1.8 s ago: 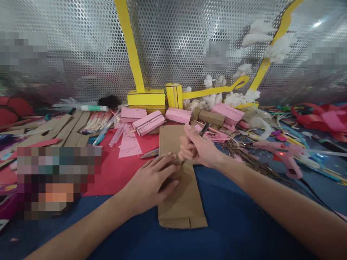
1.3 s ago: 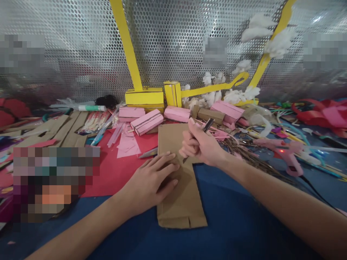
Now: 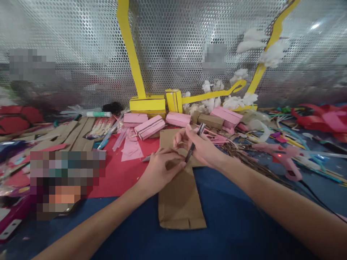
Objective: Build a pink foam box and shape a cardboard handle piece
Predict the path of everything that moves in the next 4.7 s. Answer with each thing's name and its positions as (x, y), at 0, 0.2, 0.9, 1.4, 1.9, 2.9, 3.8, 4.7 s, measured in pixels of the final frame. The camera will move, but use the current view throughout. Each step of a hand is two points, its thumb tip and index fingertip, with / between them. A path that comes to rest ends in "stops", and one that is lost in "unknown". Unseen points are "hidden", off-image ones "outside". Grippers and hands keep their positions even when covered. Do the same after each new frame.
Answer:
slim metal craft knife: (194, 144) (193, 143) (178, 144) (178, 147) (177, 148) (189, 143) (194, 150) (205, 153)
left hand: (184, 162)/(185, 163) (187, 162)/(186, 162) (175, 156)/(183, 163) (177, 159)/(184, 164) (176, 158)/(181, 164) (168, 155)/(173, 156) (164, 160)/(158, 163) (175, 166)/(168, 171)
right hand: (189, 123)/(179, 143) (186, 125)/(175, 145) (173, 145)/(176, 152) (175, 138)/(173, 148) (171, 144)/(175, 152) (186, 146)/(192, 153) (188, 150)/(188, 156) (201, 153)/(196, 157)

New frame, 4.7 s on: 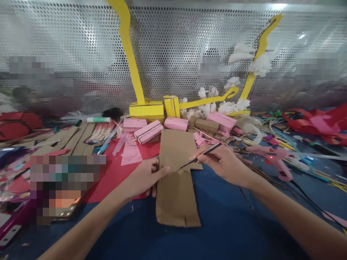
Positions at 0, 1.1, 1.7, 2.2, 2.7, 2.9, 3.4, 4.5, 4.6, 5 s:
brown notched cardboard piece: (177, 176) (178, 177) (177, 178) (177, 176) (170, 170) (169, 155) (176, 148) (175, 152) stops
slim metal craft knife: (201, 155) (202, 157) (203, 158) (210, 162) (214, 177) (214, 186) (201, 196) (197, 202) (197, 201) (197, 196)
left hand: (173, 168)/(167, 173) (176, 168)/(171, 169) (176, 169)/(171, 171) (175, 165)/(176, 164) (166, 154)/(169, 153) (167, 145)/(166, 149) (175, 151)/(173, 143) (169, 158)/(164, 153) stops
right hand: (197, 156)/(193, 160) (200, 157)/(193, 162) (203, 156)/(195, 162) (200, 160)/(202, 164) (195, 175)/(199, 176) (193, 174)/(192, 178) (191, 180)/(188, 188) (189, 192)/(182, 194) (188, 191)/(182, 193) (188, 188)/(182, 189)

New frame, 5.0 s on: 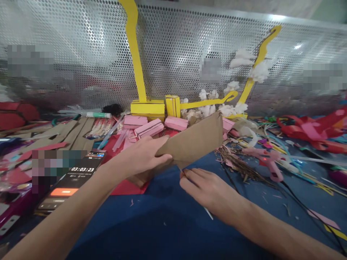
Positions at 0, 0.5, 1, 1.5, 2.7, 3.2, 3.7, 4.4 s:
brown notched cardboard piece: (177, 149) (177, 149) (177, 150) (177, 150) (176, 151) (166, 139) (165, 148) (166, 149)
slim metal craft knife: (196, 192) (199, 198) (193, 195) (193, 196) (205, 208) (226, 199) (205, 177) (196, 186)
left hand: (171, 155)/(165, 151) (170, 154)/(163, 150) (170, 155)/(165, 152) (170, 156)/(163, 152) (169, 155)/(163, 148) (162, 139)/(161, 133) (157, 148)/(155, 138) (160, 152)/(155, 139)
right hand: (188, 184)/(182, 186) (193, 190)/(184, 190) (187, 184)/(181, 186) (189, 187)/(182, 184) (196, 200)/(186, 196) (212, 187)/(206, 185) (193, 170)/(193, 169) (187, 176)/(183, 180)

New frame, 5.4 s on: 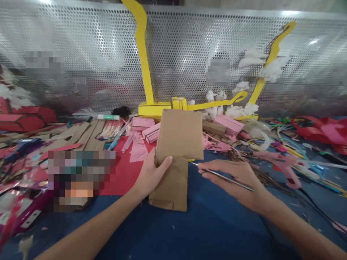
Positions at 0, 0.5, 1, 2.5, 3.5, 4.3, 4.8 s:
brown notched cardboard piece: (175, 158) (175, 158) (176, 159) (174, 162) (173, 161) (186, 154) (189, 160)
slim metal craft knife: (221, 176) (220, 176) (219, 175) (198, 147) (194, 152) (241, 219) (206, 217)
left hand: (171, 156)/(168, 150) (171, 156)/(168, 147) (171, 156)/(169, 147) (172, 158)/(170, 151) (171, 157)/(168, 150) (183, 162)/(179, 151) (177, 166)/(172, 159)
right hand: (207, 176)/(199, 169) (207, 177)/(198, 170) (207, 175)/(197, 170) (187, 150)/(195, 158) (187, 157)/(193, 163) (219, 199)/(210, 203) (201, 208)/(193, 206)

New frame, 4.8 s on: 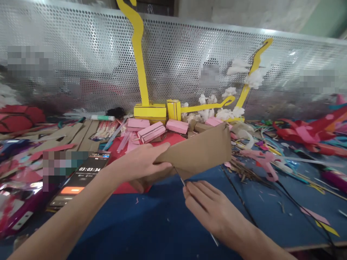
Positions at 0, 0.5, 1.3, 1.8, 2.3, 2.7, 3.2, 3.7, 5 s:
brown notched cardboard piece: (182, 157) (185, 159) (184, 159) (186, 159) (179, 158) (163, 147) (168, 156) (168, 158) (165, 163)
slim metal craft knife: (197, 206) (193, 210) (193, 214) (195, 214) (201, 223) (227, 210) (195, 200) (195, 201) (187, 171)
left hand: (172, 163)/(167, 157) (171, 167)/(168, 158) (171, 166)/(170, 158) (171, 166)/(169, 158) (170, 164)/(167, 157) (157, 150)/(154, 139) (162, 159)/(160, 149) (161, 160)/(159, 154) (161, 162)/(158, 157)
right hand: (192, 199)/(186, 198) (191, 212)/(182, 201) (190, 204)/(177, 196) (191, 202)/(177, 194) (193, 206)/(182, 205) (209, 193)/(204, 190) (185, 188)/(178, 188) (184, 186)/(178, 192) (176, 168)/(178, 177)

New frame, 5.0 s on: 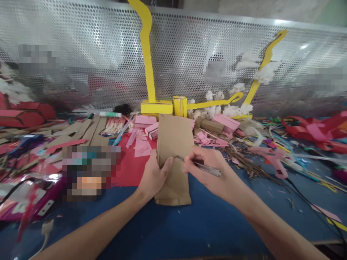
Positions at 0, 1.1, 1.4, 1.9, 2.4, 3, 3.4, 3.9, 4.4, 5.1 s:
slim metal craft knife: (199, 165) (193, 188) (191, 193) (190, 196) (191, 196) (192, 197) (192, 197) (200, 185) (202, 168) (200, 162)
right hand: (188, 163)/(190, 171) (188, 179)/(187, 188) (185, 182)/(183, 190) (187, 185)/(183, 193) (186, 186)/(184, 194) (187, 185)/(182, 192) (187, 186)/(182, 192) (190, 176)/(193, 186) (191, 162)/(195, 174) (186, 162)/(191, 168)

